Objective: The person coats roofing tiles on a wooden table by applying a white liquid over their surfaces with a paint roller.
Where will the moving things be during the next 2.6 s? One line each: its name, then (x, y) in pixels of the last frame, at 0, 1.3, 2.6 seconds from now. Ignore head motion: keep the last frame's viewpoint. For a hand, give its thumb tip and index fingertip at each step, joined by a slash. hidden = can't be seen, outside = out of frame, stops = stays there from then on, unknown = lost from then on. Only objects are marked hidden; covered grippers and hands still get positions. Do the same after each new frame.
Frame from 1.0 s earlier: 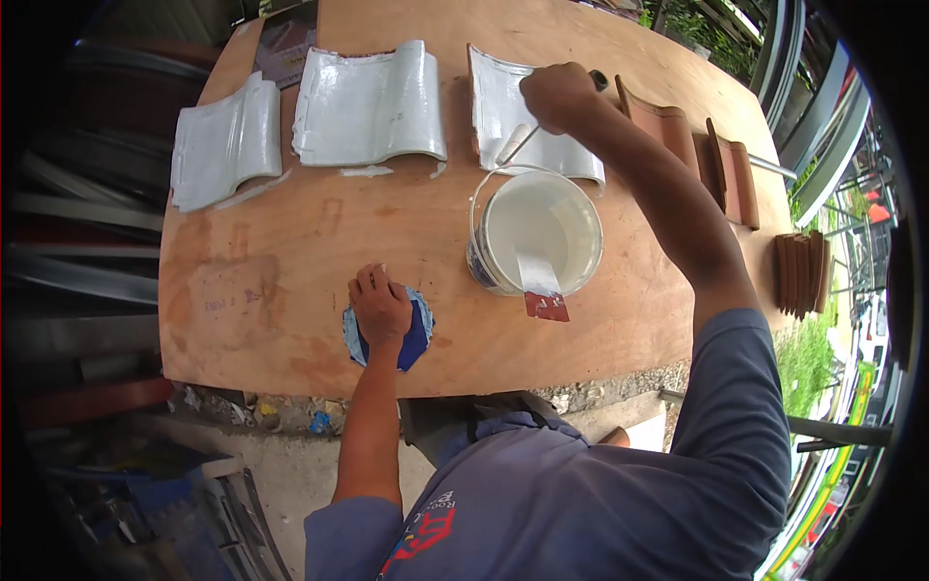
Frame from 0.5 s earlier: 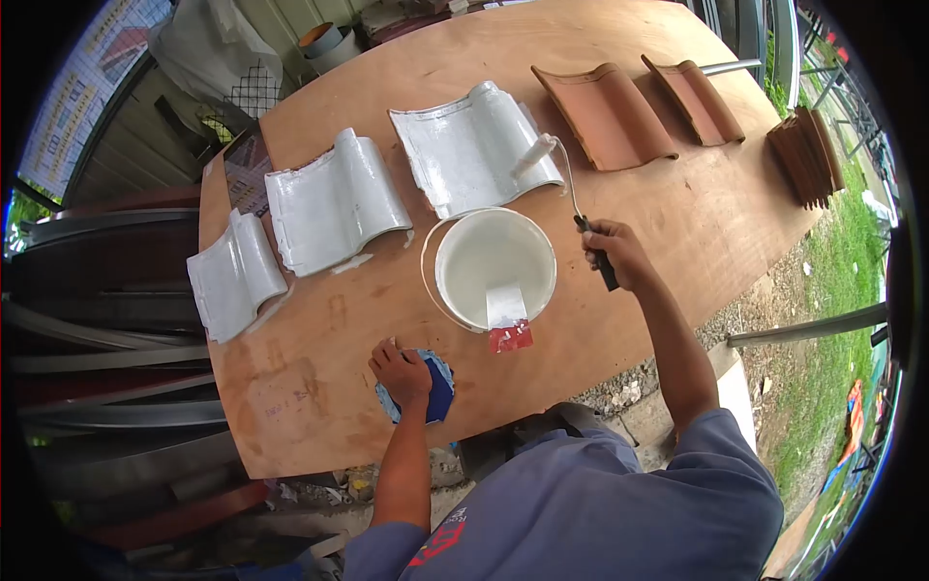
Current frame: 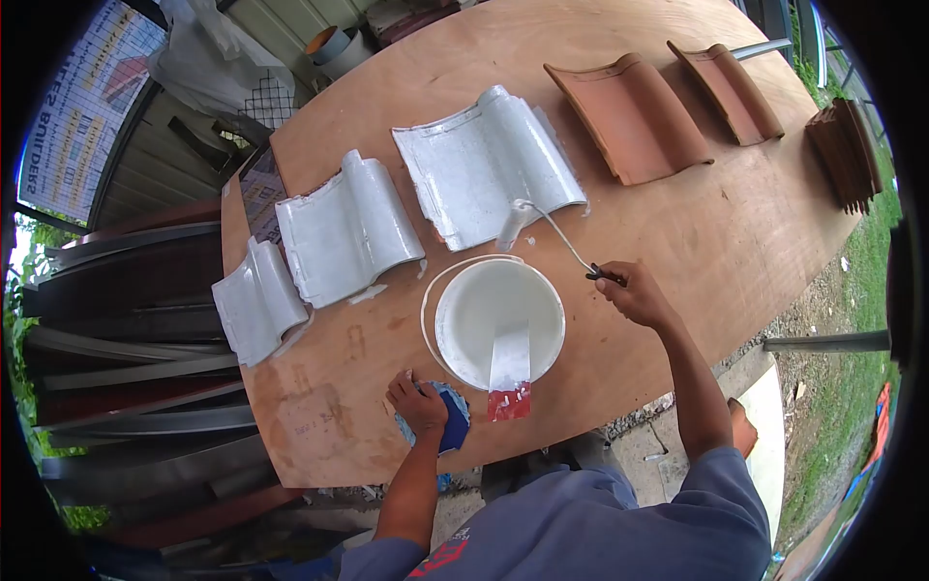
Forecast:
small paint roller with black handle: (566, 244) (423, 118) (488, 111)
right hand: (599, 283)/(597, 282) (443, 134)/(453, 147) (509, 131)/(524, 137)

